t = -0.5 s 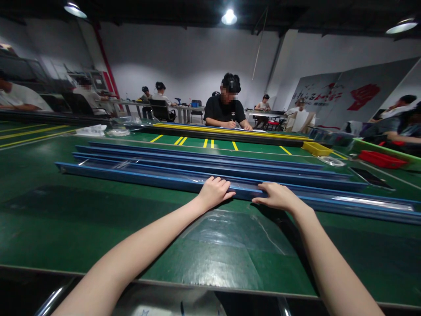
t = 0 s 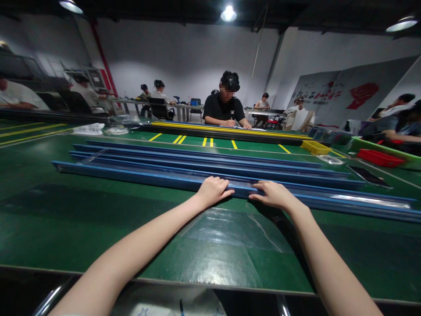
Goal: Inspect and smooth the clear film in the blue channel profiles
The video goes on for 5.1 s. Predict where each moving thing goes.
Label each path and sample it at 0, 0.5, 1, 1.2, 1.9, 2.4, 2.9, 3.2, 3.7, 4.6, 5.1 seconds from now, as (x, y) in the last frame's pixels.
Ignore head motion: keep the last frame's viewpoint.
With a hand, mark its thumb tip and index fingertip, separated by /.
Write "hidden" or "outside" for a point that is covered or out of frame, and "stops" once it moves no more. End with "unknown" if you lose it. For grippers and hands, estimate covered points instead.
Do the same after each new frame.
long blue channel profile with clear film: (241, 187) (241, 187) (241, 187) (241, 188) (242, 187) (259, 189) stops
right hand: (250, 196)/(250, 189) (250, 195)/(250, 190) (246, 195)/(244, 187) (245, 196)/(244, 187) (247, 193)/(250, 191) (262, 195)/(268, 193) (245, 197)/(249, 190) (243, 197)/(246, 189) (243, 196)/(245, 189) (245, 193)/(249, 191) (244, 193)/(248, 191)

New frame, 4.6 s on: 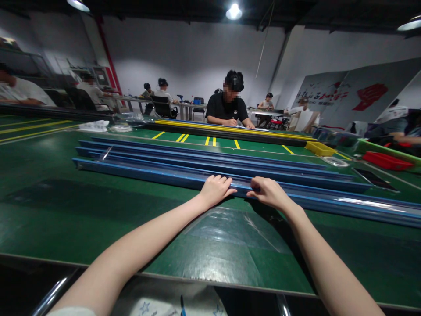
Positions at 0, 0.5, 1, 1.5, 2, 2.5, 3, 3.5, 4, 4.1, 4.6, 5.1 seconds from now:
long blue channel profile with clear film: (261, 190) (260, 190) (264, 190) (280, 193) (277, 193) (277, 194) (277, 193) (277, 192) (278, 193) (278, 193) (292, 194) (293, 195)
right hand: (247, 193)/(252, 190) (247, 193)/(251, 191) (248, 191)/(256, 193) (265, 195)/(276, 198) (261, 195)/(272, 196) (259, 195)/(271, 197) (256, 194)/(260, 193) (255, 193)/(261, 193) (246, 192)/(246, 191) (246, 192)/(247, 192) (259, 194)/(264, 194) (261, 194)/(267, 194)

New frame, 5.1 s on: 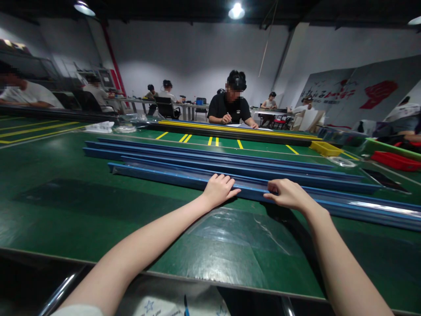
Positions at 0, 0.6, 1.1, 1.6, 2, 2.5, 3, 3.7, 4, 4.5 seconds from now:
right hand: (265, 195)/(271, 195) (262, 194)/(270, 194) (260, 194)/(269, 195) (257, 193)/(267, 195) (251, 191)/(255, 192) stops

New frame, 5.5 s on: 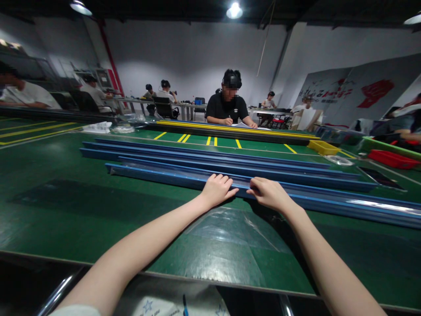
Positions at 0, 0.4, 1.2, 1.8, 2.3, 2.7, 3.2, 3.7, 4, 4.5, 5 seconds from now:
long blue channel profile with clear film: (295, 195) (295, 195) (296, 195) (294, 194) (285, 192) (275, 192) stops
left hand: (238, 190)/(229, 187) (238, 190)/(229, 186) (238, 190)/(231, 183) (238, 191)/(233, 184) (239, 192)/(232, 187) (234, 187)/(227, 183) (207, 188)/(204, 180) (203, 186)/(198, 180) stops
right hand: (248, 191)/(253, 191) (249, 190)/(252, 191) (250, 190)/(254, 191) (251, 190)/(255, 192) (250, 189)/(254, 192) (249, 182)/(252, 189) (242, 176)/(247, 187) stops

